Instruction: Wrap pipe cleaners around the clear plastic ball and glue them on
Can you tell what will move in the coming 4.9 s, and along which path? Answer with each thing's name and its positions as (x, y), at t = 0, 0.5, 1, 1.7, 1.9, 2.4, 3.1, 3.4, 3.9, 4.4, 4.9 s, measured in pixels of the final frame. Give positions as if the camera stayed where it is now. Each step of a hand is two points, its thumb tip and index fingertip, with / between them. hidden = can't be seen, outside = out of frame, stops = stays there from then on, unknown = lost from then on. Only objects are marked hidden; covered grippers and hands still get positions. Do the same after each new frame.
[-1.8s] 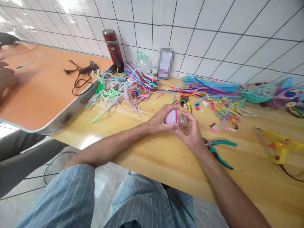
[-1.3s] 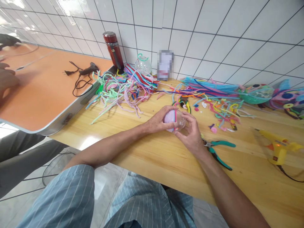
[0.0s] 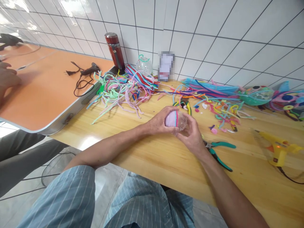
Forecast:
hot pink pipe cleaner: (177, 118) (177, 119) (177, 118) (178, 118) (178, 118) (178, 119) (178, 119) (178, 119) (177, 116) (176, 112) (183, 117)
left hand: (178, 131)/(180, 110) (179, 131)/(179, 110) (179, 130)/(178, 109) (179, 130)/(178, 110) (179, 130)/(178, 110) (179, 131)/(179, 110) (179, 130)/(181, 110) (179, 130)/(180, 111) (177, 128)/(175, 106) (178, 126)/(176, 109) (180, 135)/(183, 117)
right hand: (173, 132)/(182, 114) (173, 132)/(182, 113) (174, 131)/(182, 114) (174, 131)/(183, 116) (174, 131)/(183, 116) (173, 131)/(183, 113) (171, 130)/(183, 116) (171, 130)/(183, 116) (175, 129)/(182, 115) (175, 130)/(182, 116) (185, 123)/(184, 122)

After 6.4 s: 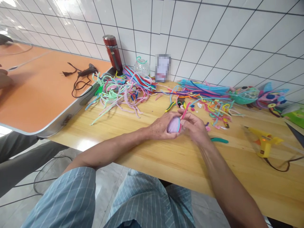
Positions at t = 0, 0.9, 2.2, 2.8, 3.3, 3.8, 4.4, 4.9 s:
hot pink pipe cleaner: (184, 115) (178, 121) (173, 125) (173, 123) (174, 121) (176, 119) (174, 122) (173, 123)
left hand: (178, 136)/(183, 115) (177, 133)/(182, 116) (175, 119)/(178, 112) (175, 122)/(178, 112) (176, 122)/(179, 112) (177, 127)/(179, 113) (175, 121)/(177, 113) (175, 120)/(177, 113)
right hand: (179, 121)/(181, 120) (177, 134)/(178, 115) (171, 133)/(176, 112) (171, 133)/(177, 112) stops

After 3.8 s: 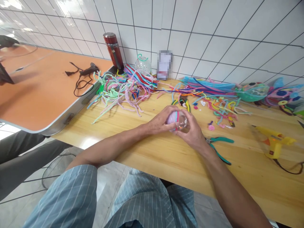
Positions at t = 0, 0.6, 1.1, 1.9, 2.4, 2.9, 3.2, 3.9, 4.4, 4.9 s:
left hand: (179, 125)/(181, 111) (177, 119)/(179, 111) (177, 119)/(179, 111) (177, 119)/(179, 106) (177, 119)/(178, 106) (178, 122)/(178, 104) (179, 123)/(178, 105) (180, 127)/(180, 110) (177, 118)/(175, 106) (177, 120)/(176, 106)
right hand: (172, 130)/(180, 110) (172, 129)/(179, 111) (172, 129)/(179, 111) (174, 128)/(179, 112) (172, 128)/(180, 112) (172, 129)/(179, 113) (174, 128)/(178, 115) (181, 122)/(180, 122) (179, 124)/(183, 113) (175, 126)/(183, 115)

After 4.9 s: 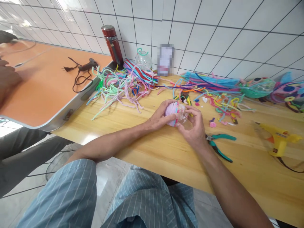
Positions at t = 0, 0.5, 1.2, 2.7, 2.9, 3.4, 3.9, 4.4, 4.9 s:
clear plastic ball wrapped in lilac pipe cleaners: (176, 114) (174, 114) (175, 115) (175, 115) (178, 115) (176, 116) (176, 115) (173, 111) (172, 108)
hot pink pipe cleaner: (177, 117) (178, 112) (180, 113) (181, 114) (182, 116) (181, 117) (180, 118) (169, 114) (167, 115)
left hand: (178, 116)/(177, 102) (178, 118)/(176, 104) (179, 121)/(180, 106) (180, 123)/(181, 103) (178, 131)/(182, 102) (177, 127)/(183, 105) (179, 119)/(181, 104) (171, 99)/(175, 101) (166, 95)/(174, 97)
right hand: (176, 123)/(184, 111) (177, 123)/(179, 112) (178, 127)/(178, 113) (179, 123)/(180, 110) (179, 121)/(182, 109) (180, 121)/(182, 109) (179, 121)/(180, 110) (181, 119)/(190, 104) (173, 120)/(183, 106)

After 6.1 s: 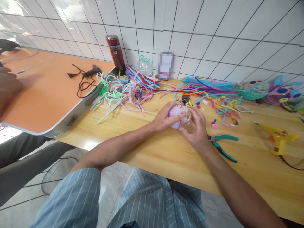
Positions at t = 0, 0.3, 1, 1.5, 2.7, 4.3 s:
yellow hot glue gun: (279, 136) (279, 136) (279, 136) (279, 136) (279, 136) (220, 126)
left hand: (183, 116)/(181, 105) (183, 120)/(182, 108) (181, 120)/(180, 109) (182, 120)/(181, 110) (182, 124)/(183, 110) (184, 128)/(185, 110)
right hand: (178, 127)/(188, 108) (179, 127)/(185, 112) (182, 124)/(187, 109) (215, 134)/(219, 124) (181, 130)/(181, 116) (209, 133)/(209, 132)

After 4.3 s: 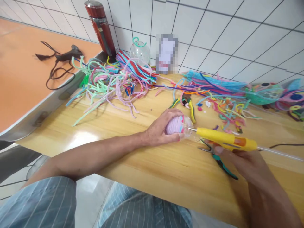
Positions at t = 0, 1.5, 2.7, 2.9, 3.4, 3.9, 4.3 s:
yellow hot glue gun: (226, 141) (219, 141) (219, 143) stops
right hand: (210, 146)/(210, 142) (206, 148)/(201, 146) (205, 147)/(204, 144) stops

